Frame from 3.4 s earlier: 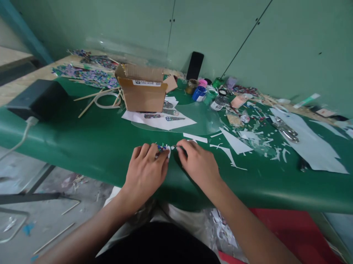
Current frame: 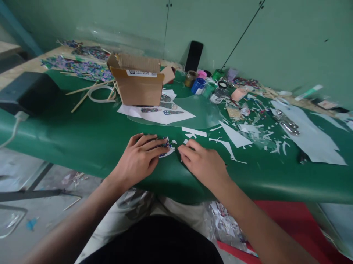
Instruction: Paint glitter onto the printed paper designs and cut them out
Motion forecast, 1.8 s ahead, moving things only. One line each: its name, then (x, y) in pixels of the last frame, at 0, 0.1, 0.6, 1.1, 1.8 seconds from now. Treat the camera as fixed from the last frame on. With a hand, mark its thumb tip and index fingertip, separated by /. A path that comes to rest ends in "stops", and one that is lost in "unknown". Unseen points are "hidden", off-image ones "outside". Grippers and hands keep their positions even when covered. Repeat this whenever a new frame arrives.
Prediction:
colorful printed paper cutout: (165, 148) (165, 148) (167, 154) (167, 154) (169, 157)
thin black craft knife: (183, 161) (184, 161) (182, 151) (179, 152) (179, 149)
left hand: (156, 152)/(169, 151) (157, 153)/(169, 150) (160, 154)/(169, 148) (160, 154)/(169, 148) (165, 154)/(167, 147)
right hand: (184, 151)/(182, 155) (185, 152)/(183, 155) (178, 147)/(176, 147) (179, 149)/(178, 151) (175, 146)/(175, 148)

